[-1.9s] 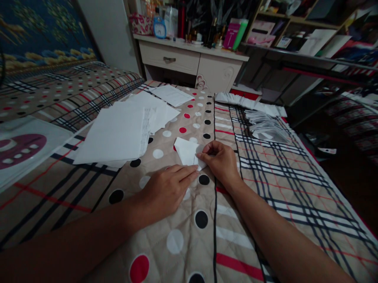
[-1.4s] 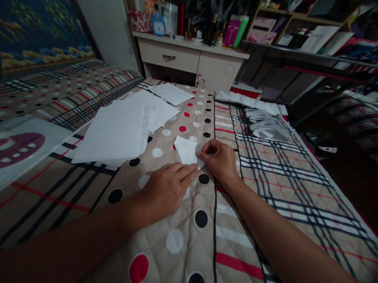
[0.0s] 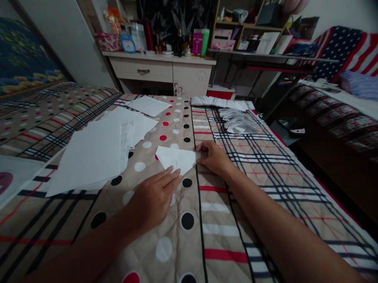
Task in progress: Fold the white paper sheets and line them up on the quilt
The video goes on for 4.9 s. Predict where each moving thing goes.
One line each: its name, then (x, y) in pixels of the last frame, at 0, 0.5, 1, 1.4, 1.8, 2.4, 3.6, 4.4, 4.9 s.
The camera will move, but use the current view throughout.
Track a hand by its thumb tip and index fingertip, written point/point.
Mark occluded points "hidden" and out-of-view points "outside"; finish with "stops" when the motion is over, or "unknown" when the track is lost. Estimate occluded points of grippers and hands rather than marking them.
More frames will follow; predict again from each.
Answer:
folded white paper sheet: (177, 160) (177, 157) (170, 155) (159, 147) (156, 153) (161, 160) (169, 163) stops
left hand: (171, 189)/(184, 178) (171, 186)/(184, 177) (166, 167)/(163, 181) (162, 162)/(163, 176) (166, 166)/(164, 171) (169, 168)/(165, 159) (159, 165)/(155, 149) (163, 164)/(166, 147) (163, 164)/(166, 157)
right hand: (199, 161)/(197, 152) (186, 162)/(194, 158) (181, 158)/(188, 153) (162, 172)/(171, 172) (156, 176)/(171, 180) (166, 165)/(171, 168) (184, 162)/(189, 153) (178, 163)/(178, 149) (179, 161)/(178, 159)

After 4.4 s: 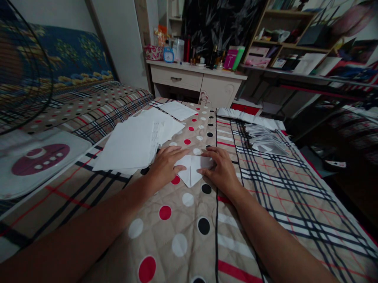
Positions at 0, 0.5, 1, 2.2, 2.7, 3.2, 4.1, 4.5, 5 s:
folded white paper sheet: (191, 167) (191, 169) (191, 169) (193, 167) (194, 166) (191, 168) (192, 166) (189, 160) (187, 162)
left hand: (184, 166)/(191, 151) (185, 166)/(189, 160) (186, 165)/(188, 167) (185, 176)/(191, 172) (185, 177)/(191, 172) (182, 170)/(187, 168) (181, 156)/(180, 163) (184, 156)/(182, 150) (186, 158)/(184, 146)
right hand: (199, 169)/(202, 155) (200, 167)/(199, 164) (202, 167)/(194, 167) (213, 168)/(206, 167) (217, 161)/(210, 158) (201, 168)/(209, 151) (204, 164)/(207, 162) (200, 163)/(203, 160) (206, 161)/(199, 164)

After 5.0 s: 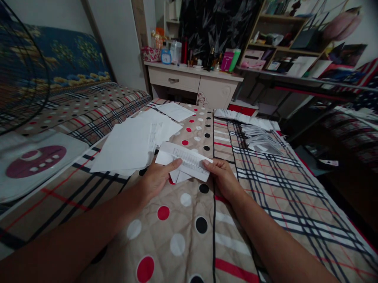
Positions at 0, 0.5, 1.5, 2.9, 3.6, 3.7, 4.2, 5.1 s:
folded white paper sheet: (185, 163) (183, 163) (188, 171) (191, 163) (191, 170) (191, 170) (190, 165) (191, 165)
left hand: (183, 159)/(182, 147) (182, 159)/(179, 151) (184, 159)/(181, 161) (178, 165)/(181, 165) (178, 181)/(190, 180) (178, 179)/(188, 181) (177, 171)/(179, 174) (178, 165)/(171, 169)
right hand: (203, 162)/(196, 165) (197, 172)/(197, 174) (195, 175)/(194, 174) (209, 164)/(208, 169) (211, 178)/(203, 178) (209, 178)/(203, 178) (206, 170)/(207, 175) (206, 168)/(211, 170)

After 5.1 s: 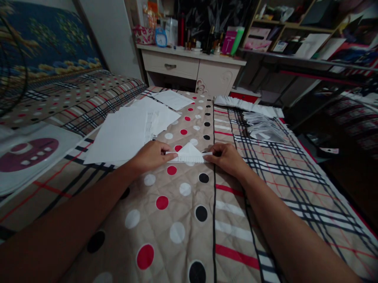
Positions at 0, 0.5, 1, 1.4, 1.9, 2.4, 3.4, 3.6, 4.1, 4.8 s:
left hand: (176, 155)/(170, 160) (178, 156)/(171, 161) (177, 157)/(166, 161) (176, 157)/(166, 161) (175, 157)/(170, 153) (168, 155)/(174, 158) (173, 154)/(180, 154) (174, 147)/(177, 145) (185, 157)/(186, 152) (188, 160)/(188, 155)
right hand: (206, 157)/(211, 159) (205, 157)/(213, 160) (205, 157)/(213, 159) (205, 158)/(214, 160) (206, 158)/(211, 157) (210, 158)/(206, 158) (208, 160)/(203, 155) (205, 152)/(205, 153) (200, 156)/(201, 159) (198, 156)/(198, 161)

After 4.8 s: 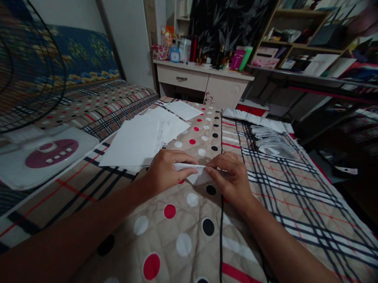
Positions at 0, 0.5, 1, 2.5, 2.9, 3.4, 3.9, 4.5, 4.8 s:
folded white paper sheet: (199, 172) (196, 177) (199, 176) (191, 156) (194, 155) (193, 151) (199, 155) (203, 171) (202, 179)
left hand: (197, 170)/(198, 165) (196, 172)/(198, 174) (189, 164)/(190, 167) (194, 162)/(190, 161) (193, 160)/(188, 165) (186, 153)/(185, 159) (192, 170)/(200, 151) (203, 161)/(197, 157) (196, 170)/(190, 162)
right hand: (207, 167)/(207, 172) (202, 173)/(200, 176) (207, 169)/(206, 174) (197, 175)/(201, 173) (196, 174)/(200, 174) (202, 165)/(203, 167) (208, 163)/(213, 173) (221, 178)/(221, 167) (219, 181)/(221, 182)

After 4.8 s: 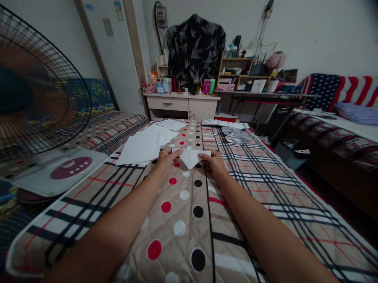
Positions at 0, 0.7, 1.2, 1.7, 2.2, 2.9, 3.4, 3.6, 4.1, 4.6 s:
folded white paper sheet: (190, 156) (187, 151) (190, 153) (190, 153) (191, 154) (190, 148) (189, 150) (183, 149) (187, 152) (189, 150)
left hand: (185, 150)/(181, 150) (186, 152)/(183, 151) (189, 154)/(191, 154) (188, 154)/(189, 155) (182, 152)/(182, 153) (168, 146)/(168, 146) (186, 145)/(185, 144) (184, 146)/(183, 146) (188, 149)/(187, 147) (188, 150)/(185, 153)
right hand: (199, 154)/(201, 156) (195, 153)/(193, 153) (193, 154)/(192, 156) (192, 155)/(192, 157) (202, 152)/(200, 154) (212, 148)/(211, 149) (199, 153)/(197, 154) (190, 158)/(191, 158) (192, 157)/(193, 158) (193, 155)/(194, 158)

